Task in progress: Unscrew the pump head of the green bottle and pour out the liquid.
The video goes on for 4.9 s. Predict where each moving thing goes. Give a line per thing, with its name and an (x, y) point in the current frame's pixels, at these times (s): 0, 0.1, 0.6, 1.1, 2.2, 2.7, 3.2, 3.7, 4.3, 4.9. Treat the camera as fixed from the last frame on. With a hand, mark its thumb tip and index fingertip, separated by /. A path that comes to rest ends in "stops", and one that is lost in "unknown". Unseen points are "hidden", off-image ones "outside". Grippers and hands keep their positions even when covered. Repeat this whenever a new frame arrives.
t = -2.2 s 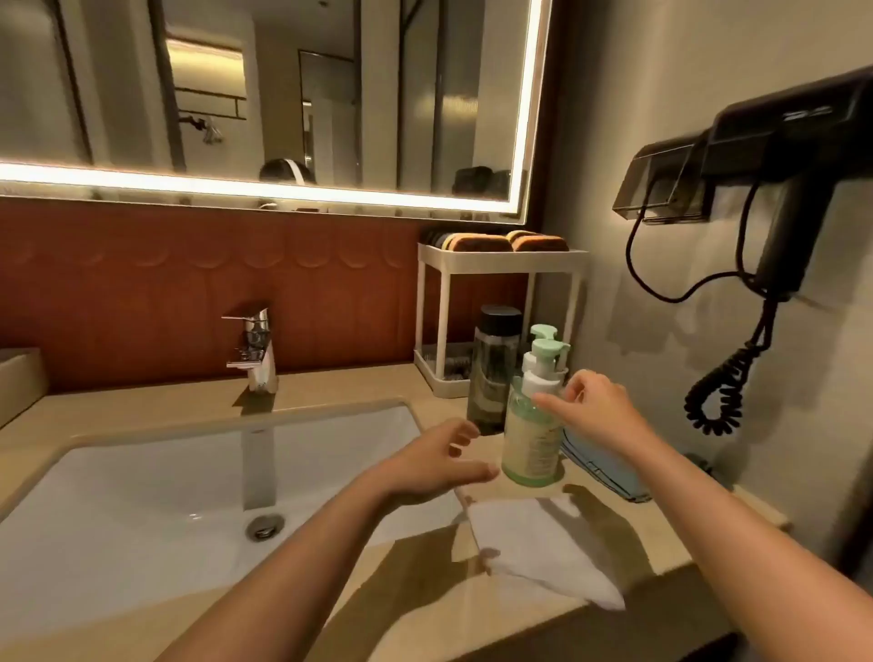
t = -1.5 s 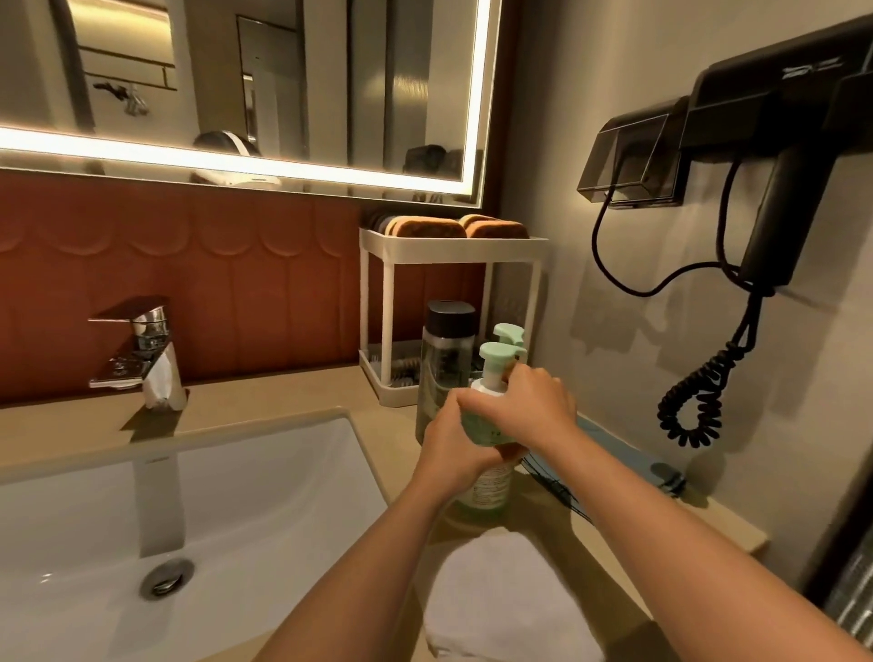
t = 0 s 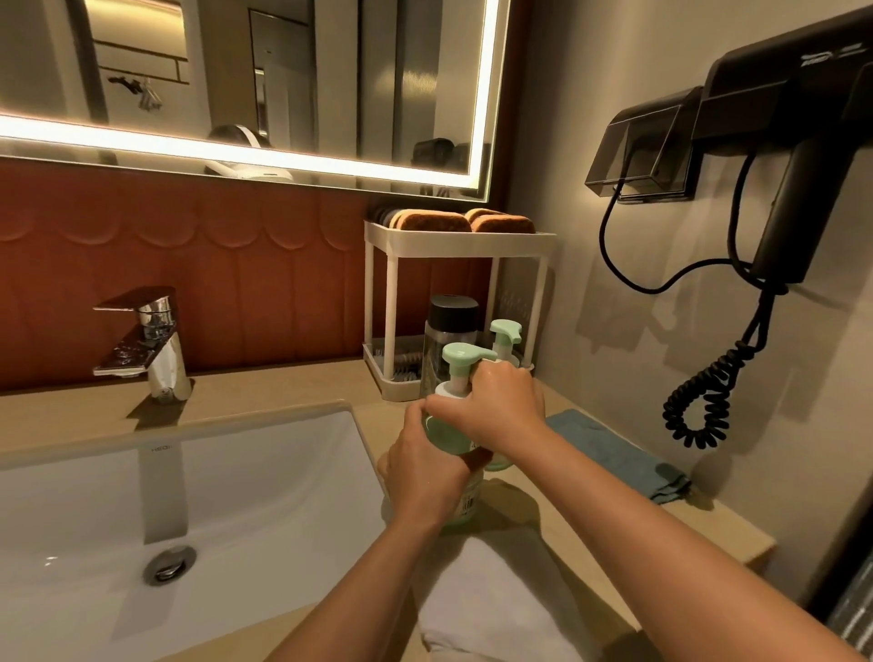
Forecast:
mint green soap bottle: (456, 471) (457, 474) (444, 480) (448, 479) (445, 479) (445, 476) (444, 476) (446, 475) (447, 475) (440, 457)
green and white pump head: (458, 375) (458, 376) (450, 387) (451, 381) (449, 379) (449, 373) (485, 321) (561, 298) (604, 369) (566, 425)
left hand: (490, 441)/(437, 401) (492, 445)/(442, 400) (482, 460)/(453, 399) (483, 460)/(452, 401) (480, 461)/(453, 402) (479, 462)/(452, 404) (488, 463)/(442, 399) (485, 463)/(447, 401) (484, 465)/(447, 405) (481, 443)/(430, 391)
right hand: (429, 390)/(466, 403) (427, 392)/(466, 405) (448, 415)/(444, 378) (427, 412)/(436, 365) (425, 408)/(447, 364) (442, 409)/(433, 370) (474, 342)/(467, 317) (550, 306)/(542, 296) (587, 362)/(585, 386) (555, 424)/(565, 427)

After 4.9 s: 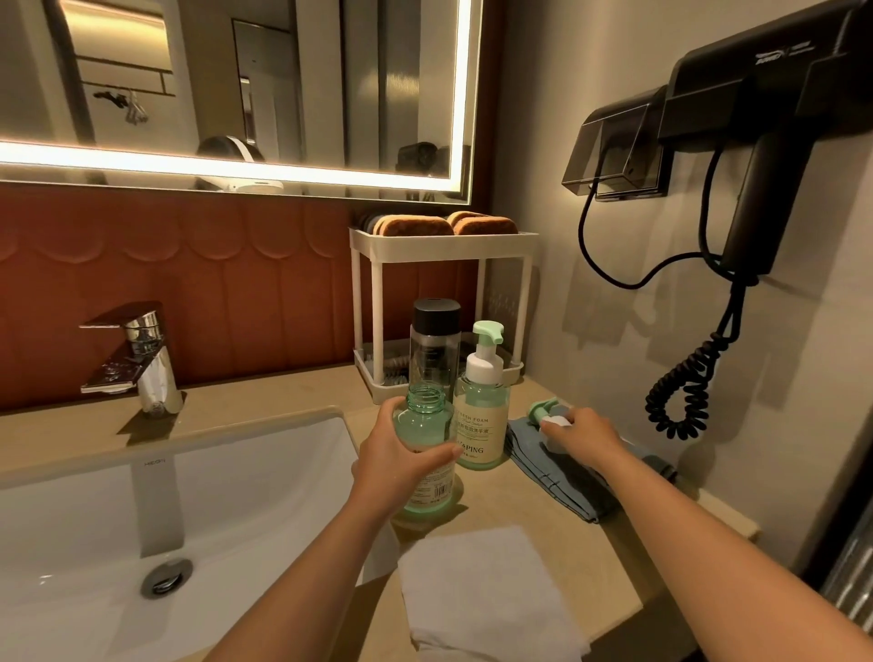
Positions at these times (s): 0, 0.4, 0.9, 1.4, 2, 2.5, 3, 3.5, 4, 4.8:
mint green soap bottle: (427, 459) (410, 435) (407, 417) (408, 413) (398, 403) stops
mint green soap bottle: (480, 424) (480, 424) (466, 431) (445, 462) (451, 475) (451, 468) (452, 468) (449, 477) (448, 483) (442, 465)
green and white pump head: (486, 355) (486, 355) (479, 362) (460, 381) (459, 376) (458, 379) (458, 378) (458, 379) (449, 383) (453, 385)
left hand: (466, 443)/(416, 393) (446, 419)/(388, 379) (437, 415)/(387, 372) (409, 376)/(377, 367) (497, 439)/(455, 392) (485, 443)/(456, 396) (485, 446)/(463, 394) (493, 450)/(460, 389) (481, 447)/(446, 401) (477, 460)/(467, 392)
right hand: (543, 421)/(554, 423) (481, 393)/(511, 347) (458, 384)/(468, 365) (442, 412)/(448, 383) (424, 394)/(462, 369) (426, 403)/(461, 400) (432, 408)/(458, 401) (434, 405)/(470, 405) (418, 397)/(457, 407) (443, 421)/(427, 387)

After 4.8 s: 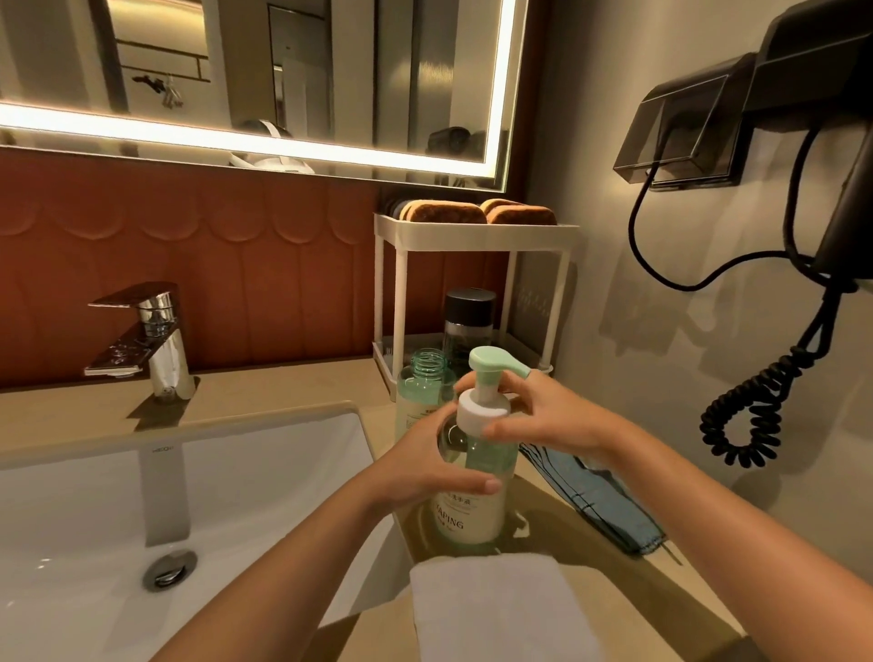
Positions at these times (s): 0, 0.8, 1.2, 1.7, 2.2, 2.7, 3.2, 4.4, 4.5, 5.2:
green and white pump head: (486, 393) (487, 393) (486, 392) (486, 394) (486, 391) (484, 391) (481, 392) (625, 326) (637, 326) (625, 347)
left hand: (506, 479)/(496, 398) (512, 478)/(487, 407) (512, 476)/(487, 405) (512, 475)/(485, 405) (512, 476)/(486, 408) (515, 476)/(487, 408) (511, 476)/(485, 408) (518, 474)/(475, 404) stops
right hand: (469, 431)/(453, 391) (456, 431)/(477, 379) (465, 430)/(465, 388) (470, 433)/(467, 376) (456, 427)/(472, 379) (442, 422)/(478, 369) (464, 428)/(471, 363) (609, 331)/(599, 326) (624, 325)/(611, 323) (605, 349)/(610, 345)

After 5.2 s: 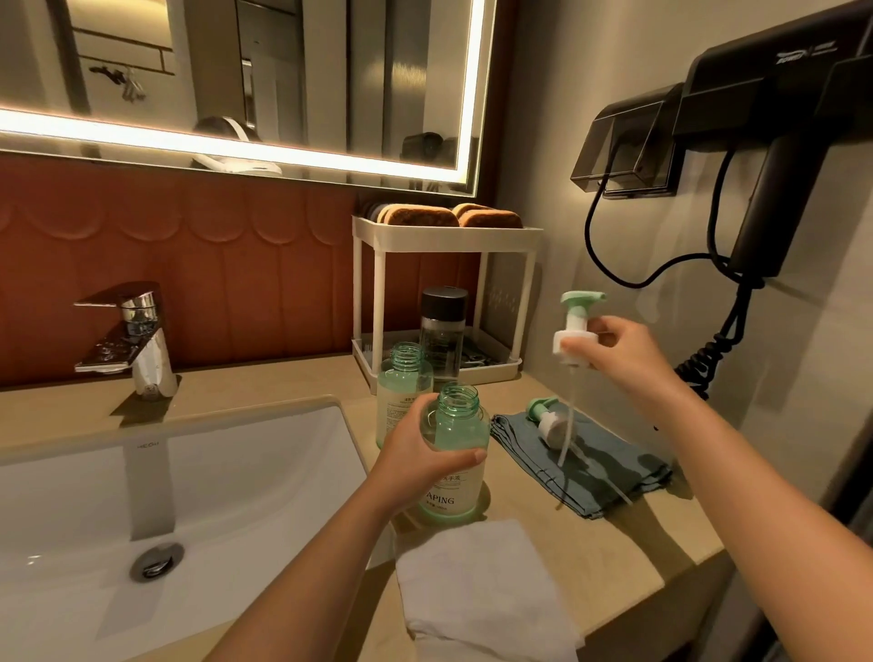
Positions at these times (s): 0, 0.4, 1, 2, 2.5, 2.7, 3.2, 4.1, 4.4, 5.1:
mint green soap bottle: (454, 459) (453, 458) (451, 460) (449, 396) (449, 396) (449, 396) (449, 396) hidden hidden hidden
green and white pump head: (576, 334) (522, 419) (501, 434) (495, 452) stops
tall smoky clear bottle: (441, 351) (441, 351) (441, 351) (441, 351) (441, 328) (458, 316) (517, 288) (438, 437) stops
black screw cap: (443, 303) (443, 303) (443, 303) (443, 303) (453, 293) (477, 261) (536, 205) (449, 341) stops
left hand: (488, 451)/(451, 391) (488, 449)/(447, 389) (488, 452)/(445, 390) (470, 409)/(425, 369) (469, 399)/(428, 358) (468, 402)/(428, 346) (478, 395)/(416, 336) (481, 422)/(433, 363) stops
right hand: (562, 338)/(567, 335) (507, 427)/(523, 424) (487, 440)/(512, 440) (424, 320)/(440, 282) (435, 304)/(469, 275) (457, 274)/(491, 242) (505, 220)/(550, 182) (417, 354)/(466, 315) (420, 348)/(454, 308) (426, 358)/(447, 314)

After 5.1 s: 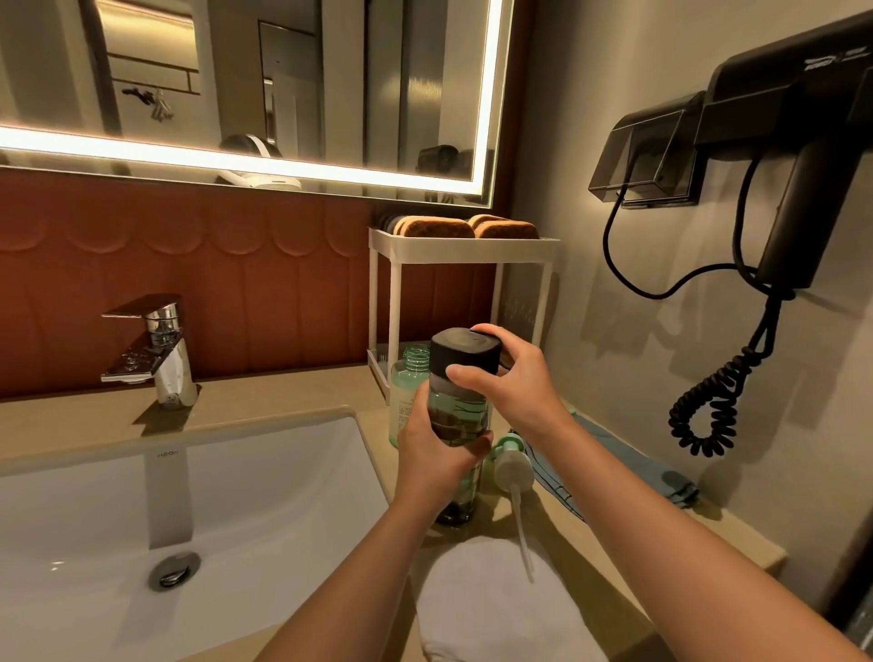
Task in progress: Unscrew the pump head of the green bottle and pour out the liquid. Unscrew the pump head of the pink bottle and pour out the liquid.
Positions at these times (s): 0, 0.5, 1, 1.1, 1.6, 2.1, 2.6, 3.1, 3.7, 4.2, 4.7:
black screw cap: (465, 352) (465, 356) (461, 354) (460, 354) (461, 352) (460, 355) (464, 333) (560, 395) (575, 529) (578, 579) hidden
left hand: (496, 435)/(449, 375) (494, 439)/(450, 374) (504, 437)/(457, 377) (495, 434)/(456, 376) (494, 433)/(454, 376) (497, 433)/(454, 377) (489, 447)/(453, 380) (504, 434)/(444, 370) (439, 403)/(405, 381) (297, 555)/(311, 548) outside
right hand: (442, 370)/(463, 326) (472, 365)/(461, 314) (445, 364)/(428, 332) (441, 363)/(428, 313) (429, 373)/(419, 320) (421, 373)/(421, 320) (452, 363)/(431, 314) (543, 395)/(544, 342) (549, 538)/(595, 491) (420, 552)/(415, 519) outside

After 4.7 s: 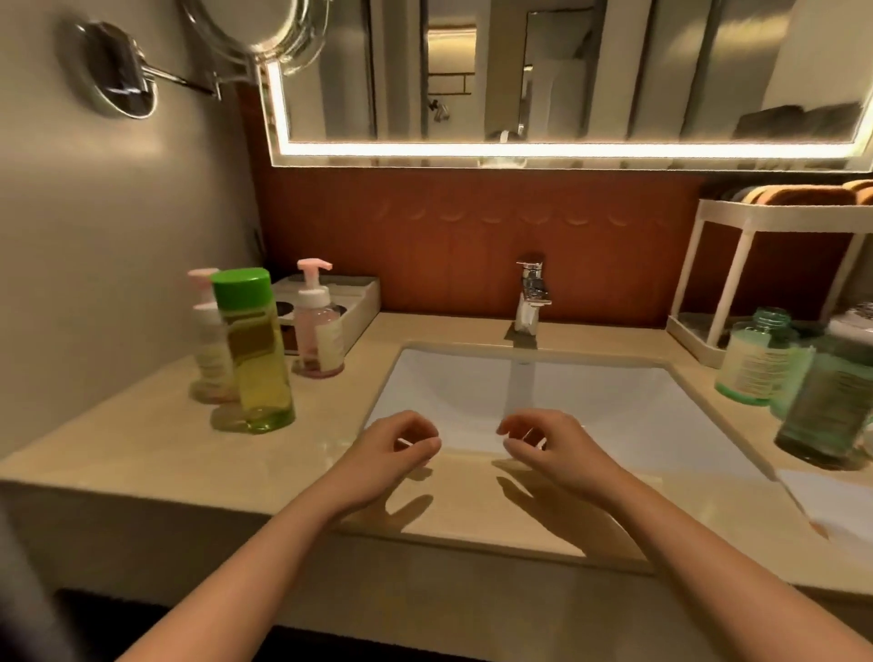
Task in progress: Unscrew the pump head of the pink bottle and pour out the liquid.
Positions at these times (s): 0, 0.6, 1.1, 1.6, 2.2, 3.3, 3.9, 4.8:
bright green screw cap: (241, 288) (241, 288) (237, 291) (244, 293) (248, 290) (249, 290) (248, 286) (275, 252)
left hand: (439, 439)/(443, 435) (265, 359)/(203, 319) (257, 307)/(238, 295) (286, 312)/(253, 304) (272, 310)/(250, 297) (271, 313)/(250, 299) (281, 311)/(254, 299) (287, 321)/(254, 302)
right hand: (499, 437)/(490, 432) (301, 332)/(316, 319) (189, 278)/(245, 280) (193, 287)/(242, 282) (203, 297)/(225, 270) (218, 297)/(224, 269) (240, 303)/(219, 278) (256, 270)/(243, 217)

